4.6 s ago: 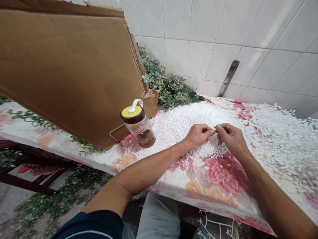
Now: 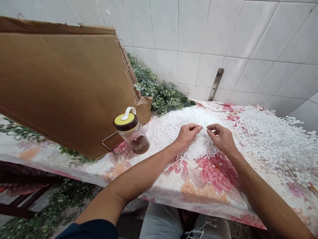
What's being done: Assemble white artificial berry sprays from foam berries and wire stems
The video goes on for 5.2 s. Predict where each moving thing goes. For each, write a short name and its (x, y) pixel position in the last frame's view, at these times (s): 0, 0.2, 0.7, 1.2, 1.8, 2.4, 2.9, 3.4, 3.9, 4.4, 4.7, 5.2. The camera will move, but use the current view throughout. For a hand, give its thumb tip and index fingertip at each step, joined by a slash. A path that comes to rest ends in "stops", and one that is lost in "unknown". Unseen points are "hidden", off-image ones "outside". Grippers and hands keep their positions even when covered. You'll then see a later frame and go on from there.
left hand: (204, 127)/(203, 130) (205, 129)/(203, 131) (207, 134)/(206, 137) (206, 127)/(206, 129) (206, 129)/(202, 131) (205, 128)/(201, 132) (209, 128)/(202, 134) (204, 126)/(201, 129) (207, 127)/(205, 130) (207, 128)/(206, 130) (207, 128)/(201, 133) (207, 128)/(203, 134)
right hand: (208, 131)/(208, 129) (204, 130)/(203, 132) (205, 131)/(204, 130) (203, 132)/(203, 132) (203, 132)/(204, 135) (206, 134)/(204, 136) (215, 127)/(215, 129) (205, 132)/(204, 128) (201, 134)/(202, 133) (202, 134)/(203, 135) stops

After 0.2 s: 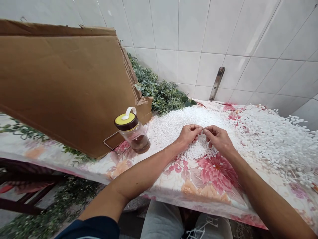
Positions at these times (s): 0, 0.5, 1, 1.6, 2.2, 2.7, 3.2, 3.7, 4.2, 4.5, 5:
left hand: (204, 128)/(203, 131) (207, 134)/(206, 137) (206, 127)/(206, 128) (206, 128)/(202, 130) (205, 127)/(201, 131) (208, 128)/(202, 133) (204, 125)/(201, 128) (207, 127)/(205, 129) (207, 127)/(206, 129) (206, 127)/(201, 132) (207, 127)/(203, 133)
right hand: (204, 130)/(204, 132) (205, 130)/(205, 130) (203, 132)/(203, 131) (203, 132)/(204, 134) (206, 133)/(204, 135) (215, 127)/(215, 128) (205, 131)/(204, 127) (201, 133)/(202, 132) (201, 133)/(203, 134) stops

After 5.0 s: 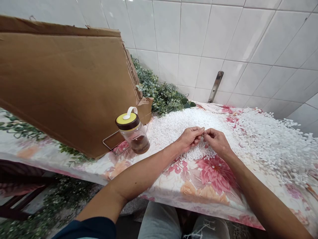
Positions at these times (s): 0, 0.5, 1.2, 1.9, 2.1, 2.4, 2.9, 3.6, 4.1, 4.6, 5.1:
right hand: (202, 135)/(203, 137) (214, 131)/(213, 132) (209, 128)/(208, 131) (206, 130)/(206, 133) (205, 131)/(205, 134) (205, 130)/(206, 134) (204, 130)/(205, 134) (204, 131)/(205, 135) (203, 133)/(205, 135) (205, 132)/(206, 134) (203, 135)/(204, 137)

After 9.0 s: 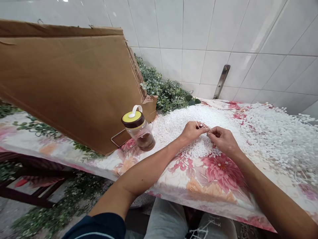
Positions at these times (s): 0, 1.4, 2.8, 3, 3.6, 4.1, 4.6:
right hand: (207, 134)/(209, 136) (209, 130)/(210, 133) (209, 131)/(210, 133) (210, 130)/(211, 132) (209, 132)/(210, 133) (215, 128)/(216, 129) (212, 128)/(214, 130)

